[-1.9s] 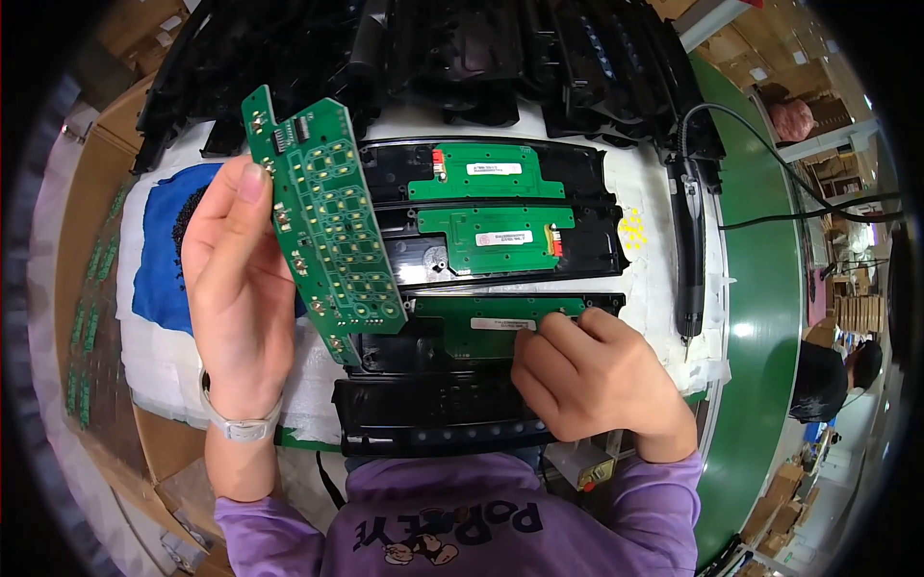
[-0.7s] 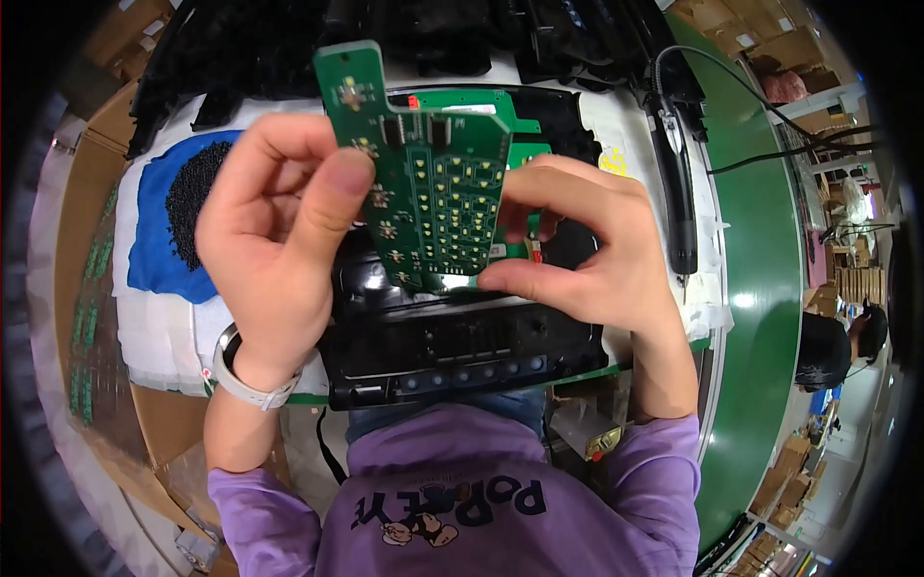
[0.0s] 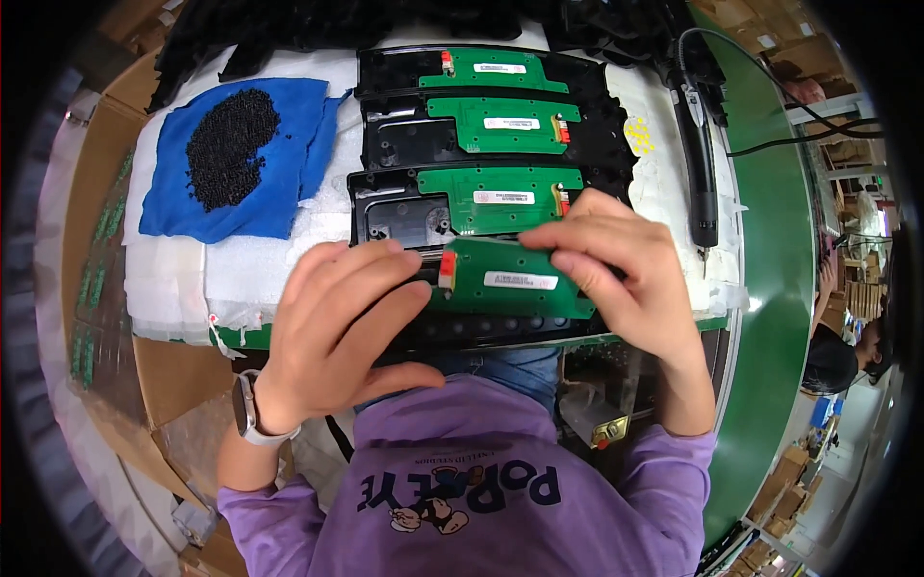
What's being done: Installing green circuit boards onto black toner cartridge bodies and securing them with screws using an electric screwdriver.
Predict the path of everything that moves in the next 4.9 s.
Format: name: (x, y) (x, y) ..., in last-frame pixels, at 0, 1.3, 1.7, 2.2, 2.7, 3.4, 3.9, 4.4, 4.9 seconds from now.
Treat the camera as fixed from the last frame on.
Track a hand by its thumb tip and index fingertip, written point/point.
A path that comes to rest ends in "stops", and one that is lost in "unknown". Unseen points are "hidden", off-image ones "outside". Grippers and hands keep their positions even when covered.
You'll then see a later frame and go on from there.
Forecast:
green circuit board with white label: (513, 281) (502, 299) (513, 300) stops
black electric screwdriver: (697, 162) (697, 162) (697, 162) (694, 162) (803, 122) outside outside outside outside
pinch of small black screws: hidden hidden hidden (243, 100) (314, 94) (451, 104) (448, 112) stops
left hand: (430, 369)/(414, 288) (408, 311)/(407, 268) (225, 152)/(215, 155) (234, 94)/(248, 96) (370, 57)/(396, 60) (429, 100)/(445, 103) (436, 119)/(443, 111) stops
right hand: (564, 256)/(541, 234) (553, 290)/(560, 259) (597, 287)/(609, 267) (685, 161)/(709, 153) (817, 119)/(764, 42) unknown

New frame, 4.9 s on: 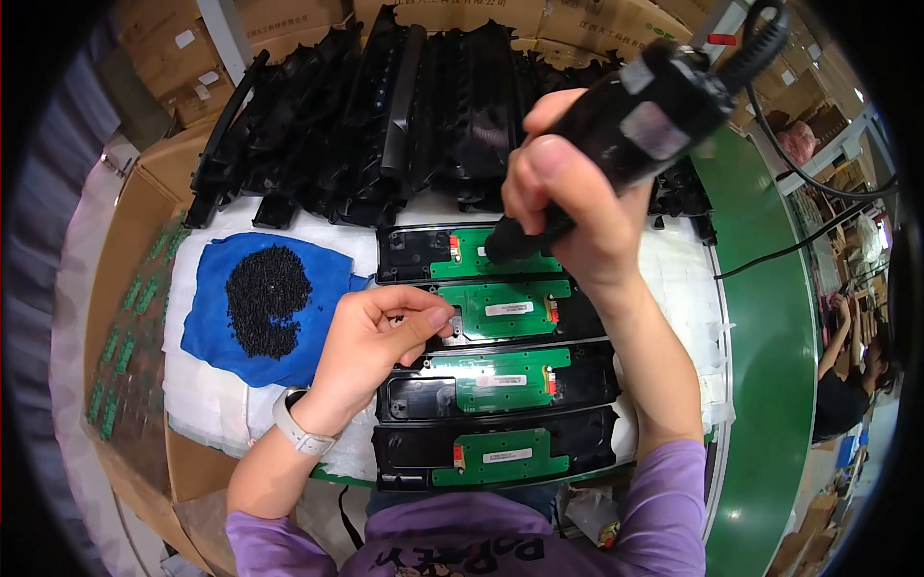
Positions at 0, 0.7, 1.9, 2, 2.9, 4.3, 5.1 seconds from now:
black electric screwdriver: (603, 149) (535, 145) (633, 170) (629, 173) (585, 182) (645, 212) (613, 155)
left hand: (444, 314)/(451, 313) (438, 309)/(442, 292) (391, 279)/(411, 264) (384, 276)/(404, 259) (390, 275)/(407, 284) (437, 309)/(440, 315) (373, 274)/(391, 261)
right hand: (537, 147)/(529, 117) (456, 168)/(478, 176) (622, 147)/(581, 121) (588, 162)/(564, 133) (492, 216)/(510, 184) (697, 158)/(652, 133) (559, 155)/(556, 139)

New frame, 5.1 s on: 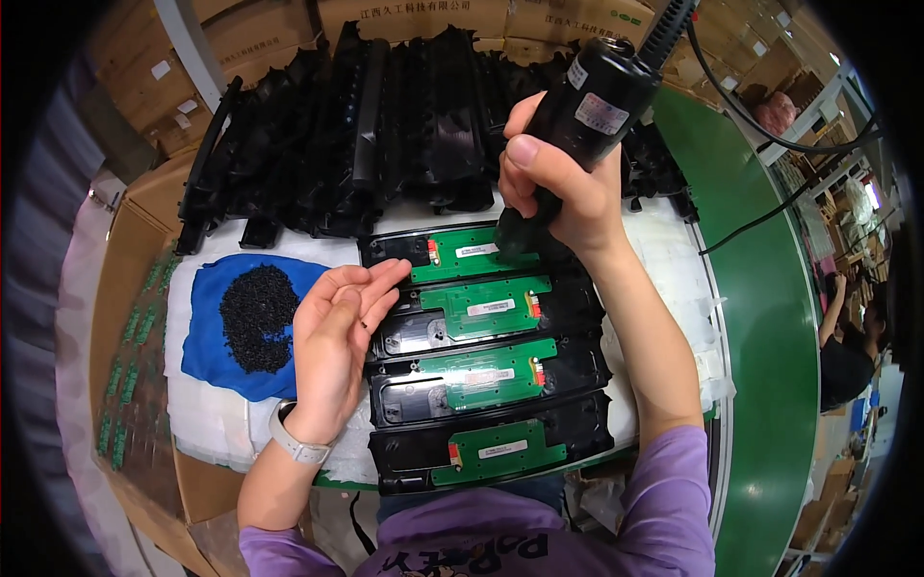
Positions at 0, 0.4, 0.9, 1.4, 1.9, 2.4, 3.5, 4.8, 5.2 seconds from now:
black electric screwdriver: (569, 141) (549, 145) (631, 161) (640, 211) (638, 201) (617, 175) (629, 196) (601, 137) (587, 130)
left hand: (354, 283)/(370, 269) (364, 274)/(394, 287) (400, 294)/(411, 291) (407, 306)/(411, 321) (405, 305)/(418, 319) (366, 316)/(360, 280) (400, 297)/(411, 300) (387, 287)/(406, 282) (384, 286)/(404, 288)
right hand: (512, 147)/(511, 133) (484, 167)/(501, 169) (611, 131)/(565, 112) (678, 172)/(605, 125) (671, 159)/(617, 123) (555, 184)/(554, 161) (587, 215)/(561, 175) (559, 115)/(553, 120) (540, 116)/(540, 127)

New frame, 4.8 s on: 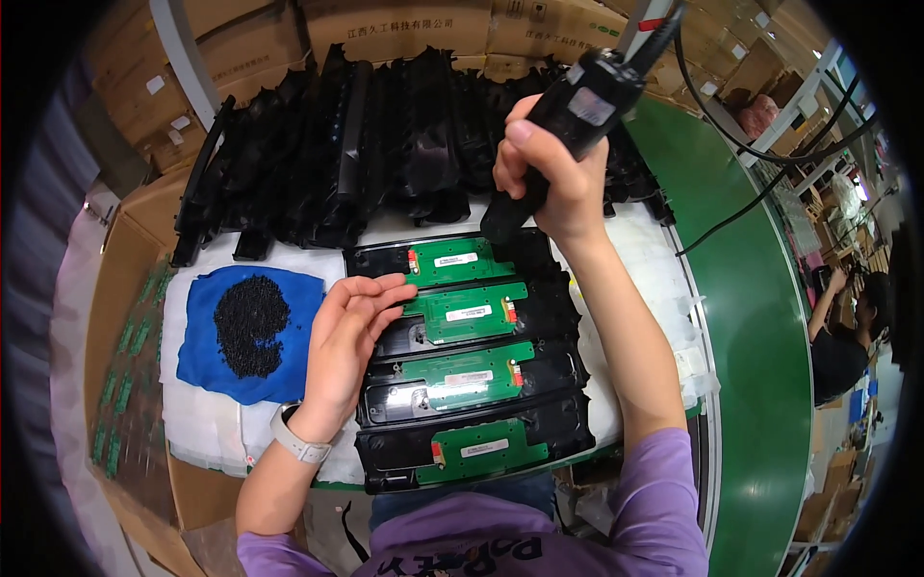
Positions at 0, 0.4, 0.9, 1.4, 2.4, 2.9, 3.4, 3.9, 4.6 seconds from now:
black electric screwdriver: (559, 144) (547, 140) (518, 139) (586, 186) (549, 142) (496, 135) (473, 132) (548, 161) (534, 194)
pinch of small black screws: hidden hidden hidden hidden hidden hidden (264, 298) (394, 295) (396, 306)
left hand: (370, 292)/(388, 288) (368, 291)/(386, 293) (397, 303)/(399, 306) (406, 317)/(398, 323) (361, 329)/(339, 292) (239, 325)/(232, 326) (261, 294)/(260, 300) (379, 286)/(391, 290) (381, 305)/(392, 301)
right hand: (518, 127)/(515, 132) (502, 130)/(505, 140) (472, 142)/(485, 158) (624, 137)/(559, 118) (515, 110)/(493, 113) (448, 133)/(453, 144) (419, 148)/(438, 164) (546, 130)/(502, 116) (567, 158)/(518, 130)

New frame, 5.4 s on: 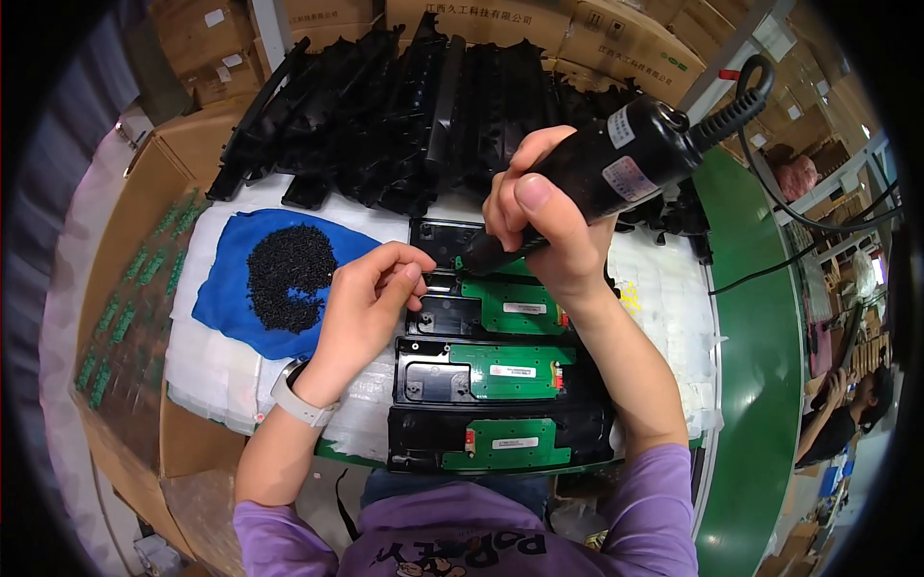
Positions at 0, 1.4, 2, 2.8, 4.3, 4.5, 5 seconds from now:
black electric screwdriver: (577, 180) (560, 192) (603, 178) (622, 197) (558, 148) (649, 176) (649, 202)
left hand: (418, 270)/(429, 268) (426, 289)/(431, 280) (424, 275)/(432, 267) (440, 300)/(438, 278) (383, 260)/(387, 256) (429, 285)/(433, 280) (440, 301)/(440, 294)
right hand: (518, 183)/(517, 165) (466, 206)/(487, 177) (577, 166)/(546, 147) (655, 147)/(619, 138) (503, 149)/(513, 154) (654, 142)/(608, 116) (689, 170)/(626, 134)

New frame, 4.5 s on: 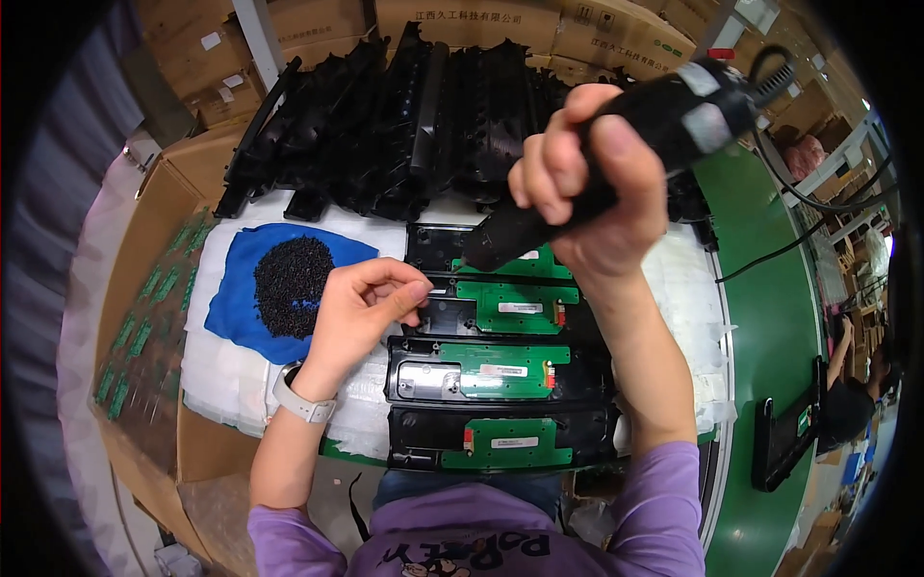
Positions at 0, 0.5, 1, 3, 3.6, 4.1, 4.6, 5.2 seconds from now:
black electric screwdriver: (614, 159) (609, 185) (592, 190) (629, 199) (607, 204) (594, 208) (590, 177) (580, 180)
pinch of small black screws: (430, 288) (438, 297) (434, 298) (455, 307) (451, 312) (445, 312) hidden hidden
left hand: (422, 287)/(426, 283) (433, 302)/(433, 295) (435, 307)/(428, 300) (451, 317)/(450, 308) (449, 326)/(444, 314) (447, 325)/(433, 316) (390, 285)/(364, 250) (303, 260)/(298, 262)
right hand: (614, 123)/(565, 104) (647, 146)/(577, 118) (598, 135)/(551, 124) (658, 148)/(599, 129) (630, 155)/(576, 140) (619, 150)/(569, 144) (542, 177)/(530, 169) (519, 199)/(517, 184)

